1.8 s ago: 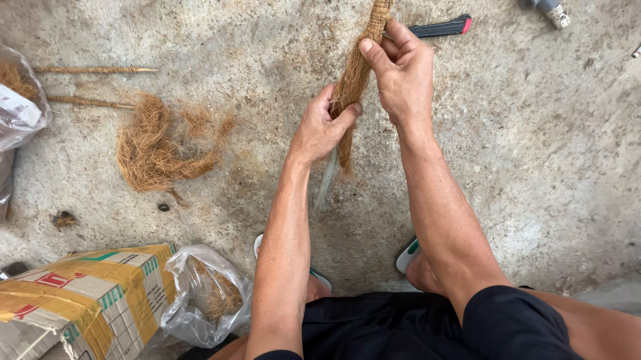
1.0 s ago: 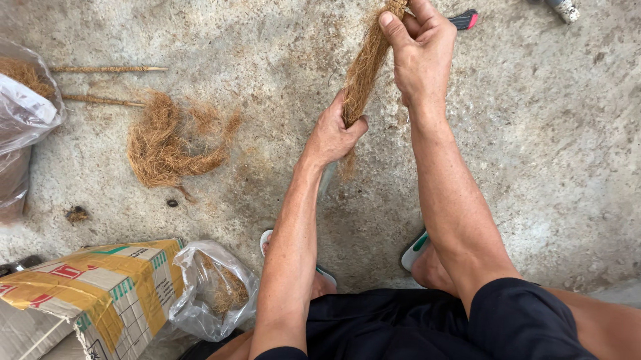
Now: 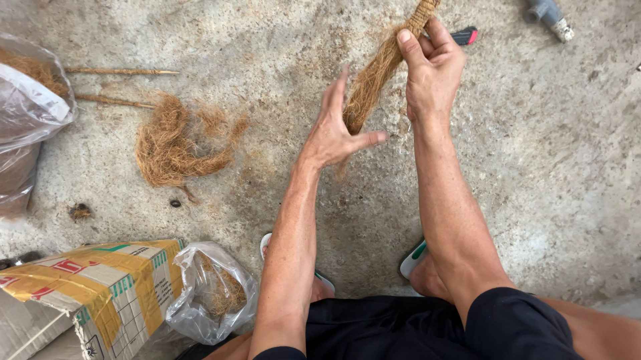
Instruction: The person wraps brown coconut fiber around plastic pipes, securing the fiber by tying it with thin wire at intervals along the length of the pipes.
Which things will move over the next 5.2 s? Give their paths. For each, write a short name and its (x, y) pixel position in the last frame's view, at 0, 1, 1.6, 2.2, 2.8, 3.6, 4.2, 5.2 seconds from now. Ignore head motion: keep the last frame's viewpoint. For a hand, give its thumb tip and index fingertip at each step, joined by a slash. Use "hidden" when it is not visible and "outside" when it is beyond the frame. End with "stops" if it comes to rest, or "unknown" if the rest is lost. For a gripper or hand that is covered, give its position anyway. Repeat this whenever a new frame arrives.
plastic pipe wrapped in coconut fiber: (383, 62) (374, 71) (385, 64) (382, 65) (401, 56) (405, 56) (398, 60) (366, 71)
left hand: (377, 130)/(344, 68) (374, 105)/(379, 99) (376, 113)/(381, 106) (383, 116)/(380, 106) (379, 128)/(376, 107) (360, 130)/(362, 117) (365, 121)/(366, 120) (363, 86)/(342, 40)
right hand: (403, 34)/(416, 10) (379, 56)/(399, 30) (393, 44)/(405, 20) (393, 46)/(409, 22) (420, 30)/(430, 9) (426, 32)/(437, 12) (416, 37)/(426, 18) (370, 67)/(381, 33)

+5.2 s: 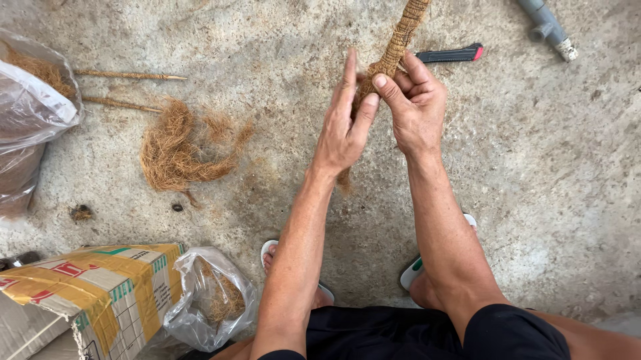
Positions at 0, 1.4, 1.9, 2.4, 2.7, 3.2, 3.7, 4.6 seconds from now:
plastic pipe wrapped in coconut fiber: (375, 82) (344, 88) (347, 88) (348, 82) (344, 80) (351, 83) (367, 95) (365, 108)
left hand: (371, 97)/(352, 51) (332, 82)/(348, 72) (334, 77)/(353, 69) (338, 81)/(354, 63) (334, 79)/(347, 59) (339, 83)/(354, 64) (359, 94)/(371, 76) (358, 111)/(365, 99)
right hand: (378, 78)/(391, 45) (361, 125)/(375, 125) (343, 158)/(367, 123) (354, 147)/(368, 116) (347, 151)/(363, 112) (350, 149)/(365, 124) (372, 95)/(378, 80) (363, 107)/(367, 100)

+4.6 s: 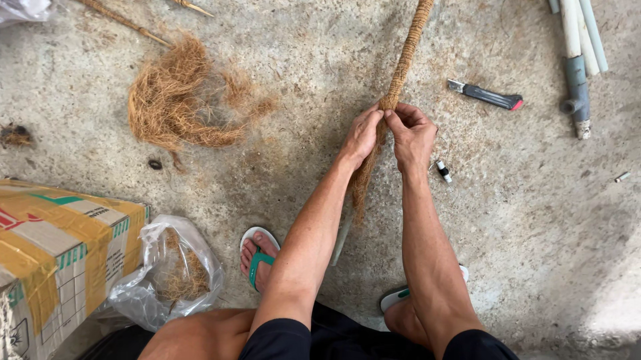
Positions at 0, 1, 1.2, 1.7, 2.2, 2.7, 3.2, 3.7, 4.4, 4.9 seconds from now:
plastic pipe wrapped in coconut fiber: (387, 112) (383, 74) (388, 68) (388, 72) (379, 76) (370, 84) (371, 86) (371, 87) (389, 91) (383, 89)
strip of brown coconut fiber: hidden outside outside outside outside (434, 45) (442, 170) (418, 192) (383, 160) (390, 160)
left hand: (378, 113)/(384, 101) (373, 72)/(390, 75) (377, 67)/(393, 72) (377, 72)/(391, 72) (368, 75)/(381, 80) (360, 81)/(372, 82) (360, 83)/(374, 74) (362, 85)/(373, 73) (381, 93)/(387, 77) (373, 89)/(383, 71)
right hand: (389, 112)/(393, 105) (509, 13)/(504, 3) (506, 6)/outside (488, 16)/(500, 11) (489, 3)/(491, 5) (440, 80)/(436, 66) (426, 125)/(420, 128) (400, 148)/(405, 148) (397, 113)/(401, 120) (389, 123)/(386, 104)

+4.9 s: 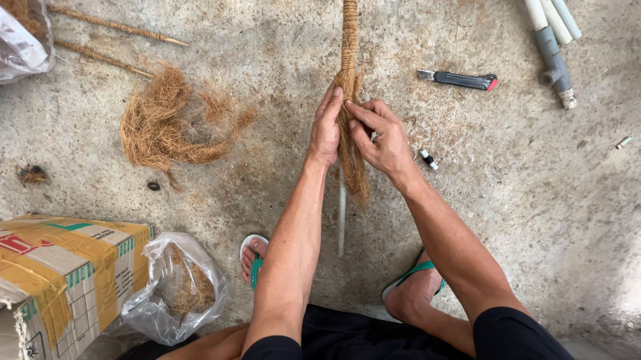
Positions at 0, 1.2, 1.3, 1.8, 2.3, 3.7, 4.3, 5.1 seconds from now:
plastic pipe wrapped in coconut fiber: (348, 92) (357, 97) (357, 97) (353, 97) (337, 84) (326, 80) (328, 78) (320, 78)
left hand: (337, 93)/(346, 75) (361, 116)/(361, 80) (362, 117)/(362, 79) (364, 113)/(356, 80) (348, 98)/(337, 74) (342, 89)/(333, 82) (340, 87)/(332, 76) (332, 87)/(327, 76)
right hand: (354, 124)/(349, 106) (366, 104)/(369, 94) (366, 104)/(367, 94) (367, 113)/(366, 94) (342, 157)/(346, 148) (340, 142)/(332, 142) (334, 153)/(337, 155) (338, 155)/(341, 138)

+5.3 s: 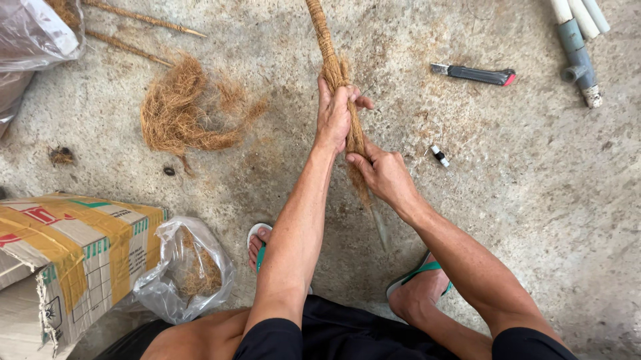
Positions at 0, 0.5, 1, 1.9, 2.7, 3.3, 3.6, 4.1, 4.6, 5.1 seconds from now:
plastic pipe wrapped in coconut fiber: (337, 78) (336, 77) (335, 67) outside (229, 0) (188, 17) (179, 67) (163, 47) (182, 36) (174, 52)
small white spool of black thread: (440, 156) (450, 150) (459, 144) outside outside (629, 127) (627, 134) (626, 173) (640, 206) outside
left hand: (347, 88)/(344, 78) (349, 90)/(338, 64) (344, 83)/(331, 53) (314, 12)/outside (249, 35)/outside (214, 52)/outside (207, 92)/(169, 43) (186, 77)/(152, 15) (202, 77)/(166, 3) (198, 83)/(169, 22)
right hand: (347, 159)/(352, 139) (423, 129)/(421, 127) (454, 145)/(453, 133) outside outside (619, 108)/(621, 90) (625, 109)/(626, 95) (633, 146)/(637, 124) outside outside

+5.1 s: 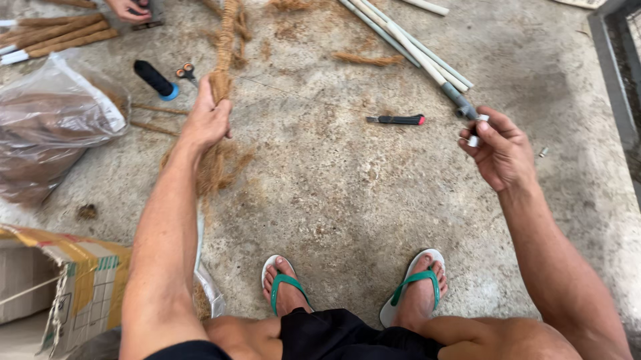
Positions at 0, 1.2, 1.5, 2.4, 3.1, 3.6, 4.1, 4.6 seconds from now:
plastic pipe wrapped in coconut fiber: (220, 86) (250, 88) (254, 88) (271, 94) (290, 101) (301, 101) (309, 106) (318, 111)
small white spool of black thread: (478, 130) (462, 130) (461, 135) (462, 134) (458, 131) (451, 133) (454, 135) (459, 141)
left hand: (229, 101)/(221, 74) (252, 107)/(246, 72) (256, 105)/(250, 73) (271, 114)/(267, 79) (286, 121)/(287, 91) (297, 120)/(298, 88) (304, 124)/(304, 92) (313, 129)/(318, 97)
right hand: (481, 126)/(482, 113) (465, 125)/(468, 108) (470, 125)/(467, 114) (465, 126)/(468, 110) (466, 126)/(467, 111) (461, 127)/(460, 114) (462, 129)/(464, 114) (462, 128)/(465, 119)

